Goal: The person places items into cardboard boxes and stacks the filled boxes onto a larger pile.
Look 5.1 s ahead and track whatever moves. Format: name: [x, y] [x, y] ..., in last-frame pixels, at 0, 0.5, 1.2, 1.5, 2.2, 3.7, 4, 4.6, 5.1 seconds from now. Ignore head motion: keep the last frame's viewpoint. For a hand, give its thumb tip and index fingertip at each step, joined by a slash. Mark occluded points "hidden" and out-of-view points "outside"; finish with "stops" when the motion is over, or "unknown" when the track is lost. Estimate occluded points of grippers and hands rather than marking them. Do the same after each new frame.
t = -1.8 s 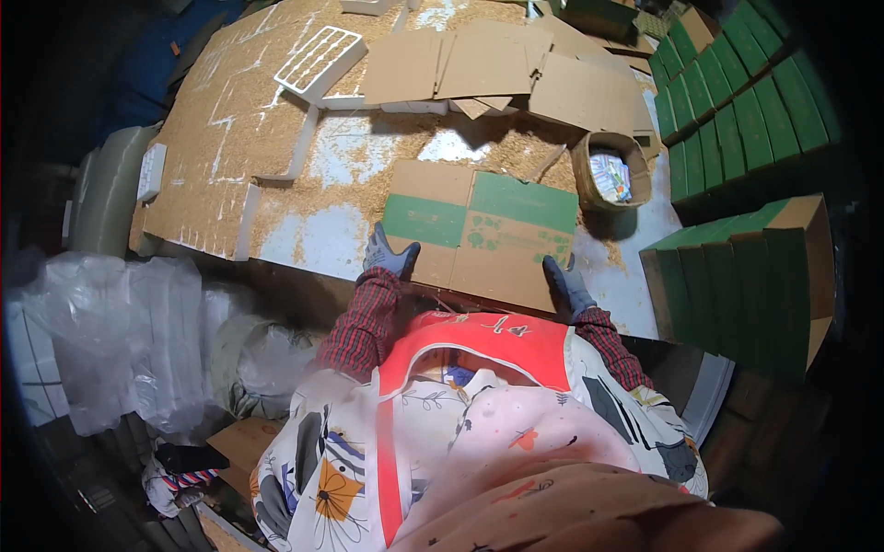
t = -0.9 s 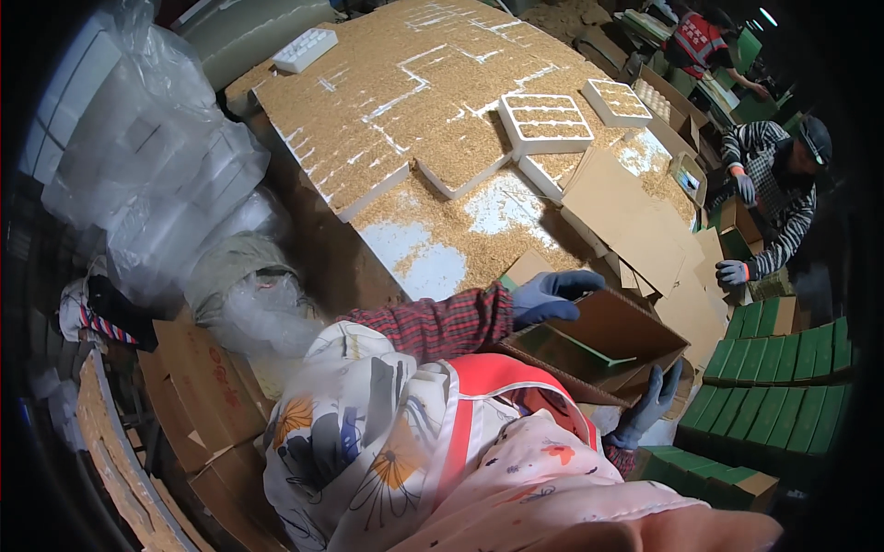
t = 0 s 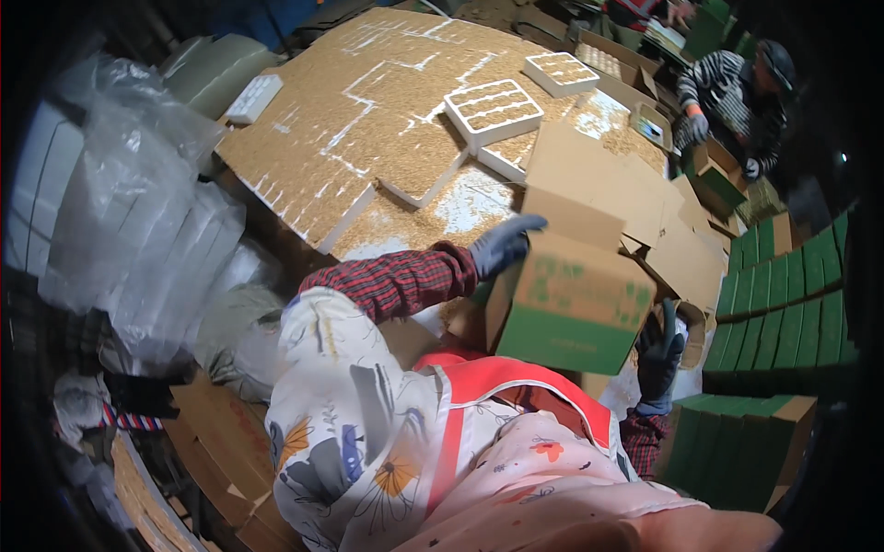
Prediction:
green and brown cardboard box: [573, 297] [548, 333] [544, 329] [549, 332] [539, 319] [547, 327] [547, 327] [558, 323] [542, 320]
white foam tray filled with husks: [493, 110] [497, 112] [505, 114] [503, 141] [509, 200] [548, 334] [548, 334] hidden hidden
brown cardboard divider sheet: [573, 166] [573, 166] [573, 166] [573, 166] [573, 166] [591, 189] [591, 209] [551, 329] [534, 325]
small printed packet: hidden hidden hidden hidden hidden [682, 343] [662, 331] hidden hidden
left hand: [521, 246]/[542, 237] [456, 116]/[464, 129] [493, 126]/[490, 140] [479, 152]/[479, 171] [434, 189]/[451, 194] [590, 254]/[606, 209] [584, 227]/[590, 218] [512, 304]/[531, 308] [511, 269]/[513, 270]
right hand: [660, 338]/[664, 304] [602, 332]/[617, 325] [606, 335]/[615, 328] [607, 336]/[611, 332] [599, 314]/[602, 311] [686, 344]/[694, 340] [654, 342]/[667, 326] [552, 357]/[564, 348] [578, 346]/[592, 343]

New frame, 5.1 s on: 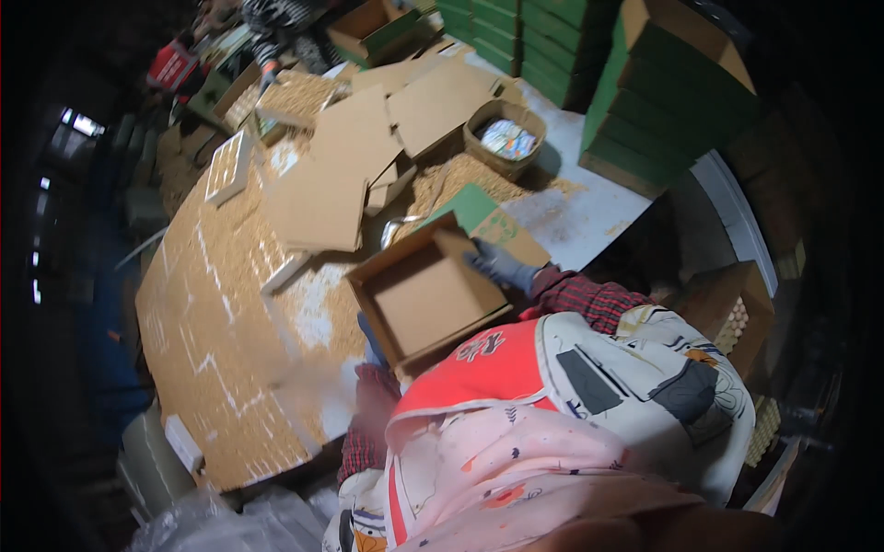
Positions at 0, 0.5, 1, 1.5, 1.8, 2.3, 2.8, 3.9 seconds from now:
green and brown cardboard box: [428, 293] [609, 111] [713, 38] [692, 18] stops
green and brown cardboard box: [483, 235] [483, 235] [483, 235] [483, 235] [429, 276] [410, 293] [395, 284] [404, 296]
brown cardboard divider sheet: [428, 304] [592, 119] hidden hidden hidden hidden hidden hidden
left hand: [366, 312]/[373, 303] [451, 146]/[467, 123] [634, 71]/[615, 31] [416, 301]/[367, 300] [435, 347]/[381, 340] [438, 340]/[415, 296] [423, 265]/[395, 239] [411, 373]/[393, 321]
right hand: [471, 260]/[478, 237] [693, 134]/[678, 110] [761, 70]/[753, 63] [665, 199]/[660, 196] [506, 250]/[517, 222] [417, 184]/[425, 158] [450, 200]/[434, 181] [472, 222]/[461, 222]

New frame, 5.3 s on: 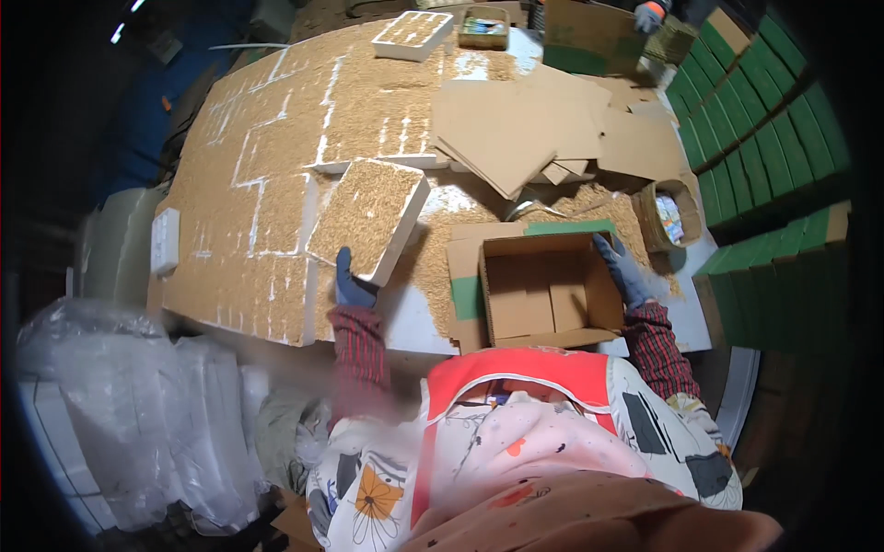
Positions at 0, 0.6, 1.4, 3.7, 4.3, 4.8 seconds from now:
green and brown cardboard box: [550, 290] [571, 281] [525, 277] [535, 282] [535, 278] [826, 285]
white foam tray filled with husks: [369, 218] [521, 266] [540, 283] hidden hidden hidden
brown cardboard divider sheet: [495, 138] [495, 138] [495, 138] [536, 292] [530, 285] [802, 259]
left hand: [344, 249]/[360, 236] [458, 259]/[467, 260] [513, 311]/[489, 274] [475, 291]/[514, 270] [485, 254]/[468, 252] [741, 200]/[749, 175]
right hand: [597, 241]/[599, 233] [597, 223]/[576, 225] [675, 201]/[674, 198] [558, 314]/[569, 308] [571, 273]/[592, 258] [815, 345]/[828, 332]

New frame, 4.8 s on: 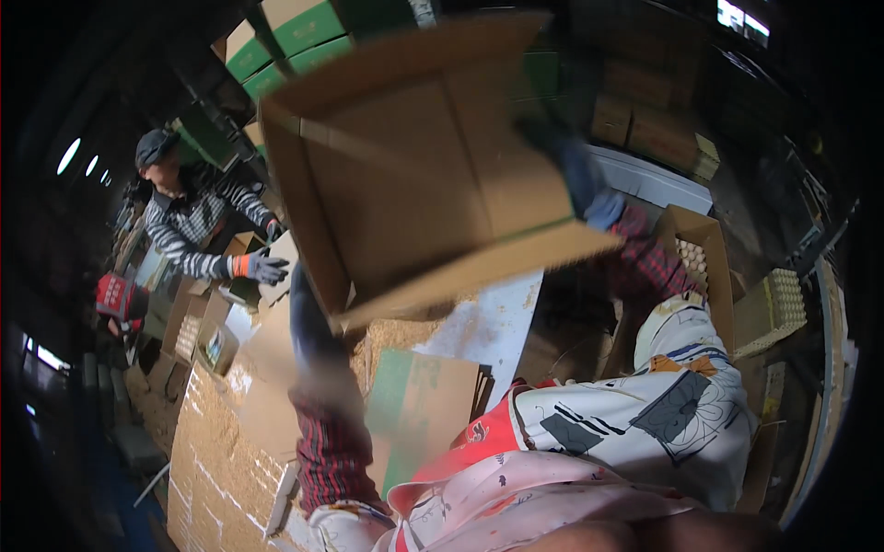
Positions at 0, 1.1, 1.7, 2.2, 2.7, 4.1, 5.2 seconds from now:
green and brown cardboard box: [428, 166] [470, 38] [440, 56] stops
green and brown cardboard box: [421, 407] [421, 407] [421, 407] [399, 438] [375, 458] [370, 462] [412, 458]
left hand: [333, 289]/[322, 256] [410, 79]/[391, 71] [382, 180]/[343, 145] [449, 492]/[423, 479] [438, 507]/[407, 483] [329, 484]/[339, 461] outside
right hand: [534, 148]/[522, 120] [518, 26]/[503, 34] [563, 131]/[552, 130] [447, 396]/[449, 365] [354, 393]/[347, 349] [382, 384]/[358, 371] [378, 402]/[379, 389]

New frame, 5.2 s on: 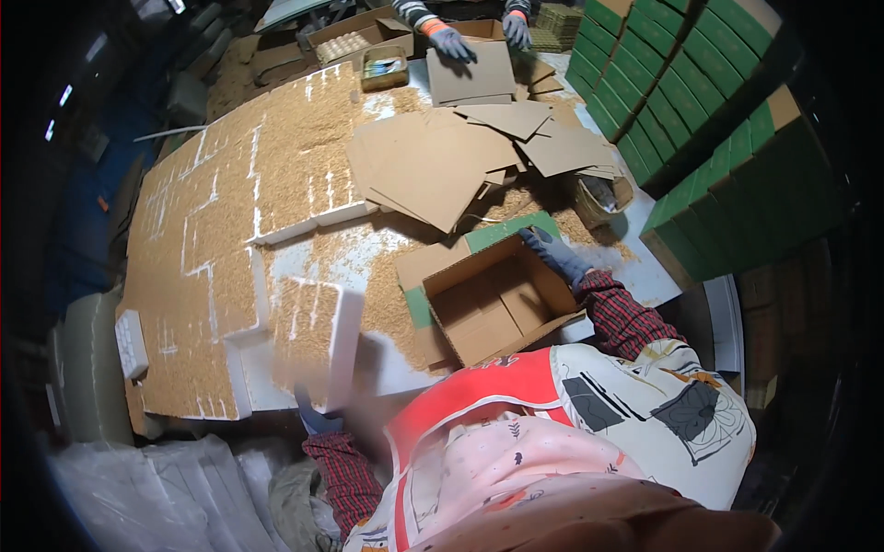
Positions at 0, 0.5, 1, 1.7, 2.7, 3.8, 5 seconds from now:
green and brown cardboard box: [500, 301] [540, 274] [494, 293] [494, 293] [494, 293] [480, 296] [820, 143]
white foam tray filled with husks: [315, 338] [466, 294] [496, 295] [486, 308] hidden hidden hidden
brown cardboard divider sheet: [421, 172] [421, 172] [421, 172] [415, 174] [501, 279] [480, 306] hidden
small brown tub of packets: [601, 193] [601, 193] [604, 191] [594, 224] [604, 217] stops
left hand: [298, 389]/[309, 373] [401, 345]/[399, 296] [459, 318]/[430, 296] [464, 215]/[438, 179] [443, 322]/[457, 319] [417, 290]/[414, 286] [770, 149]/[759, 94]
right hand: [520, 235]/[519, 228] [524, 226]/[510, 235] [580, 216]/[588, 207] [602, 220]/[602, 208] [581, 244]/[582, 224] [544, 270]/[528, 266] unknown

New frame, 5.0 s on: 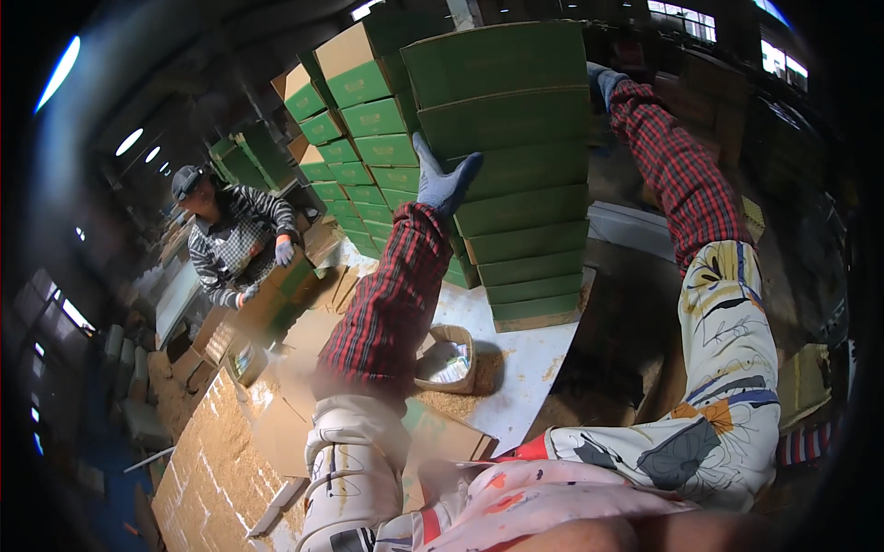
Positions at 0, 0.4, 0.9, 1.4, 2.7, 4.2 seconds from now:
green and brown cardboard box: [497, 66] [485, 61] [457, 97] hidden hidden hidden
green and brown cardboard box: [442, 444] [442, 444] [442, 444] [400, 482] [381, 486] [378, 485]
left hand: [477, 157]/[423, 125] [446, 101]/[404, 81] [397, 373]/[367, 350] [448, 546]/[409, 531] [380, 514]/[365, 491] [329, 514]/[341, 498]
right hand: [561, 35]/[569, 19] [544, 68]/[548, 54] [588, 296]/[583, 285] [455, 429]/[449, 417] [338, 450]/[344, 408] [369, 442]/[361, 428]

